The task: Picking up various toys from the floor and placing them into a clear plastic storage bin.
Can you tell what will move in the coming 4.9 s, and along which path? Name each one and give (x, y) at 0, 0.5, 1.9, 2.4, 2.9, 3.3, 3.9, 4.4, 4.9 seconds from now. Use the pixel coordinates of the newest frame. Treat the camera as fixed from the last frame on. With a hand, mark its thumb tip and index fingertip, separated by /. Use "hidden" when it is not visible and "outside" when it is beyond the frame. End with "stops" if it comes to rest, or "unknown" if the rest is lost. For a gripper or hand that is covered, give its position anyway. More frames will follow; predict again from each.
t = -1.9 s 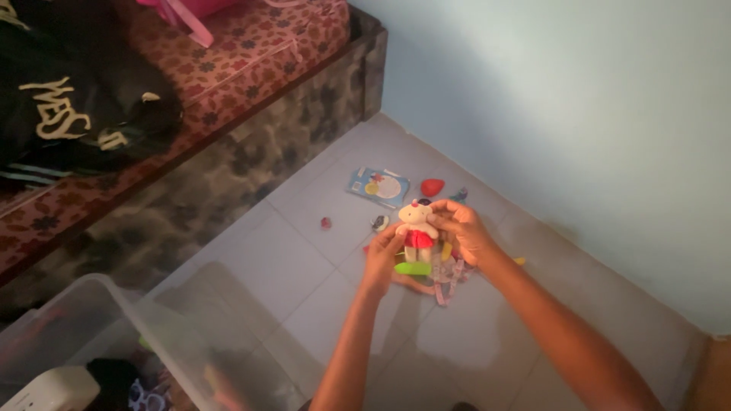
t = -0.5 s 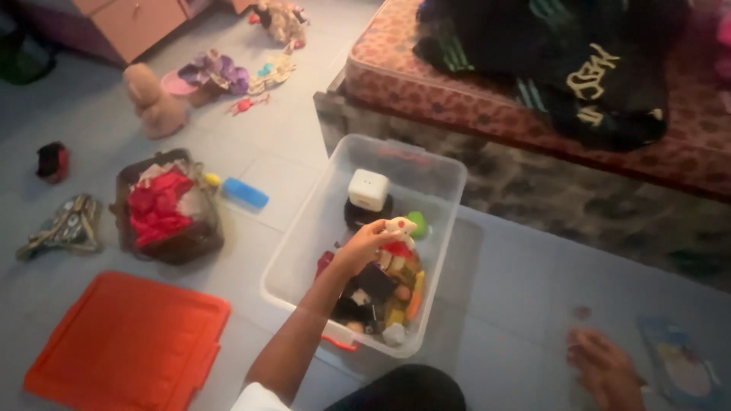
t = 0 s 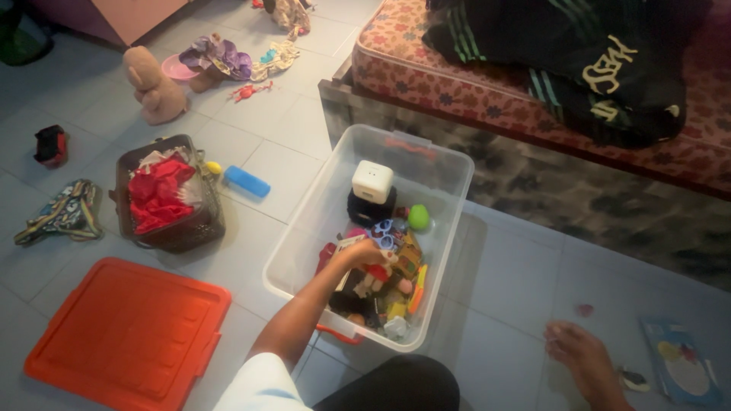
left hand: (388, 261)/(384, 261) (388, 245)/(388, 240) outside/(611, 406) outside outside outside outside outside outside
right hand: (561, 326)/(552, 327) (564, 348)/(559, 338) outside outside outside outside outside outside outside

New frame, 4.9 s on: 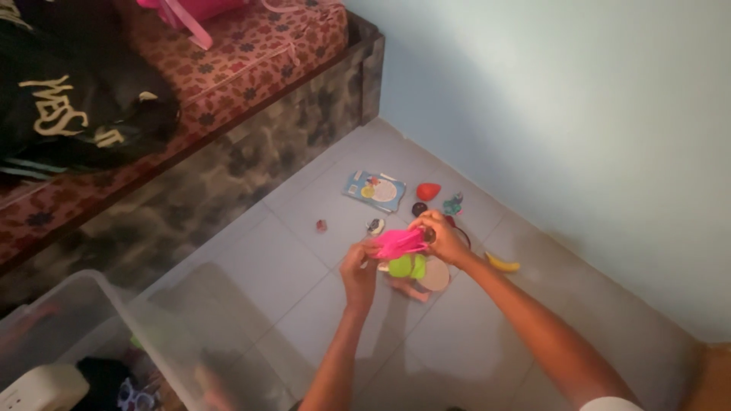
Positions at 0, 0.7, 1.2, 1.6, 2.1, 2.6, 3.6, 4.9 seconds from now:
pink Barbie toy bag: (401, 242) (373, 224) (389, 246) (375, 239) (385, 217) (387, 256) (364, 243) (239, 297)
left hand: (377, 255)/(376, 250) (354, 250)/(359, 227) (349, 240)/(383, 245) (367, 248)/(367, 233) (370, 252)/(364, 252) (385, 250)/(376, 231) (333, 232)/(347, 235) (203, 272)/(212, 269)
right hand: (414, 244)/(410, 230) (402, 224)/(399, 219) (407, 231)/(401, 233) (405, 230)/(389, 222) (408, 212)/(408, 204) (387, 236)/(386, 222) (377, 262)/(366, 252) (247, 248)/(230, 255)

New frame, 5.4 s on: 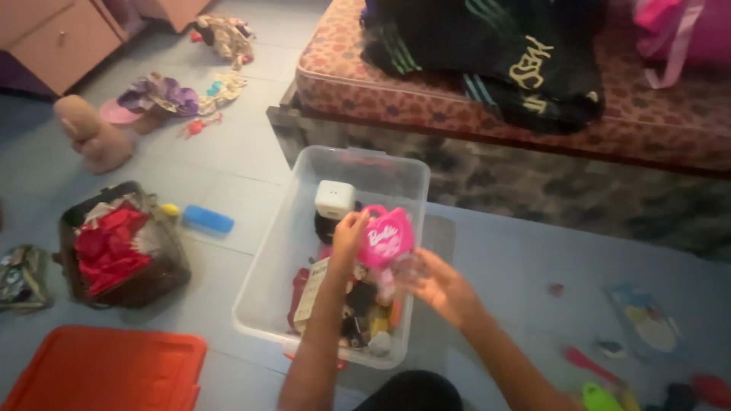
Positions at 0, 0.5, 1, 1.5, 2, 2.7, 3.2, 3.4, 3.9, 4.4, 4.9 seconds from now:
pink Barbie toy bag: (386, 237) (355, 294) (351, 264) stops
lime green toy cutting board: (600, 398) (600, 398) (600, 398) (600, 398) (600, 398) (587, 376) (574, 383) (579, 381) (572, 380) outside outside
yellow toy banana: (640, 399) (640, 399) (640, 399) (640, 399) (640, 399) (601, 359) (591, 369) (593, 367) (595, 371) outside hidden
plastic doll leg: (595, 410) (595, 410) (595, 410) (595, 410) (595, 410) (595, 410) (595, 410) (595, 410) (595, 410) outside outside
left hand: (365, 215)/(369, 221) (354, 268)/(343, 253) (464, 244)/(459, 235) (571, 297)/(564, 295) (524, 359)/(523, 359) (512, 378)/(502, 375) (513, 386)/(503, 382) (505, 385)/(513, 386) (502, 387)/(513, 384) (546, 404)/(569, 391) (542, 406)/(543, 391)
right hand: (430, 258)/(409, 250) (412, 273)/(400, 269) (479, 266)/(467, 260) (627, 311)/(625, 303) (605, 403)/(623, 399) (566, 382)/(607, 363) (556, 386)/(577, 380) (560, 386)/(580, 372) (563, 382)/(578, 369) outside/(604, 404) outside

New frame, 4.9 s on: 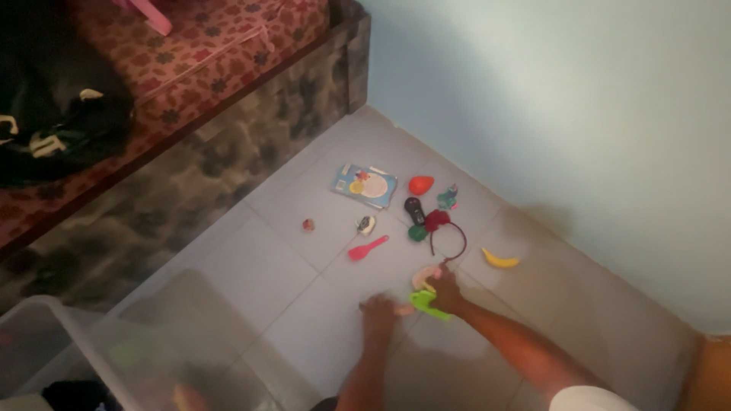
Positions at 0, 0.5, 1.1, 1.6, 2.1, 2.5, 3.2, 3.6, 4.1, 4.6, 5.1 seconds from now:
lime green toy cutting board: (429, 305) (433, 301) (412, 301) (344, 316) (287, 281) (183, 332) outside (128, 396) (106, 397) (77, 397) (77, 397)
yellow toy banana: hidden hidden hidden (337, 298) hidden hidden hidden outside hidden hidden hidden
beige round toy plates: (426, 277) (428, 284) (377, 300) (303, 323) (207, 329) outside outside outside outside outside outside
headband with dark red pompom: (437, 219) (446, 231) (434, 251) (369, 286) (241, 353) outside outside outside outside stops
plastic doll leg: (400, 309) (382, 293) (363, 287) (289, 271) (196, 332) outside outside outside outside outside outside
left hand: (396, 315)/(388, 304) (380, 304)/(373, 304) (372, 301)/(364, 299) (309, 277)/(316, 278) (246, 326)/(259, 309) (130, 394)/(115, 356) outside outside (124, 394)/(134, 396) (103, 393)/(116, 383) (171, 316)/(137, 320)
right hand: (430, 300)/(428, 276) (432, 307)/(426, 283) (406, 302)/(400, 278) (348, 314)/(342, 294) (286, 272)/(280, 254) (182, 323)/(175, 310) outside (123, 399)/(122, 389) (126, 379)/(119, 381) (103, 381)/(98, 380) (219, 287)/(220, 283)

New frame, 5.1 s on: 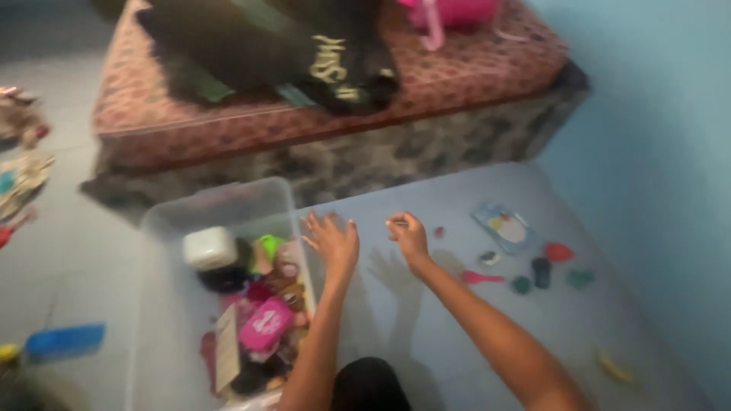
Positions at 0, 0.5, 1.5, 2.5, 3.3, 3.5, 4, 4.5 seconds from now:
yellow toy banana: (614, 368) (614, 368) (593, 343) (508, 299) (458, 298) (458, 297) (472, 284) (458, 289)
dark green toy vegetable: (521, 284) (521, 284) (521, 284) (521, 284) (507, 288) (503, 285) (486, 271) (463, 293)
left hand: (352, 223)/(332, 213) (466, 266)/(457, 254) (491, 347)/(493, 335) (485, 292)/(491, 297) (442, 288)/(452, 292) (448, 285)/(449, 289) (465, 283)/(464, 279) (460, 284)/(452, 274)
right hand: (389, 223)/(389, 221) (518, 274)/(528, 266) (580, 364)/(581, 355) (500, 301)/(495, 278) (506, 306)/(499, 288) (507, 294)/(501, 286) (493, 281)/(484, 260) (478, 280)/(475, 277)

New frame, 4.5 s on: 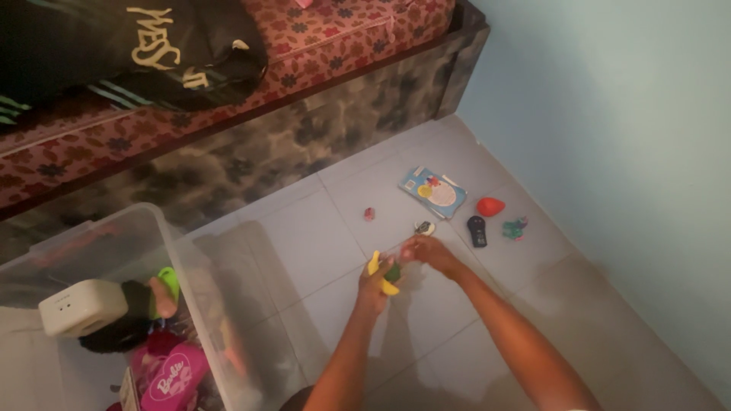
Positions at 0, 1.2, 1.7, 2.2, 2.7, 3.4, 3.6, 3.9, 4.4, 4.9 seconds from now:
yellow toy banana: (380, 276) (369, 283) (370, 290) (359, 280) (328, 258) (126, 323) (72, 362) (130, 323) (81, 392) (81, 392)
dark green toy vegetable: (393, 273) (379, 282) (381, 289) (370, 276) (340, 244) (174, 293) (99, 336) hidden hidden hidden
pink toy spatula: (408, 253) (418, 242) (406, 244) (398, 240) (347, 241) (138, 326) (87, 357) (54, 362) (96, 335) (72, 352)
small black and white toy: (425, 228) (425, 228) (416, 230) (398, 250) (343, 251) (139, 343) (88, 377) (49, 385) (97, 342) (46, 362)
left hand: (389, 263)/(381, 254) (376, 270)/(374, 267) (377, 277)/(375, 272) (364, 264)/(365, 262) (329, 229)/(334, 230) (149, 284)/(153, 268) (72, 326)/(69, 318) (147, 306)/(148, 316) (110, 306)/(141, 305) (91, 315)/(103, 303)
right hand: (406, 254)/(403, 251) (435, 251)/(429, 241) (421, 242)/(411, 228) (400, 248)/(401, 244) (373, 236)/(346, 227) (217, 280)/(185, 276) (170, 304)/(139, 315) (130, 316)/(101, 328) (143, 303)/(121, 309) (130, 311)/(104, 297)

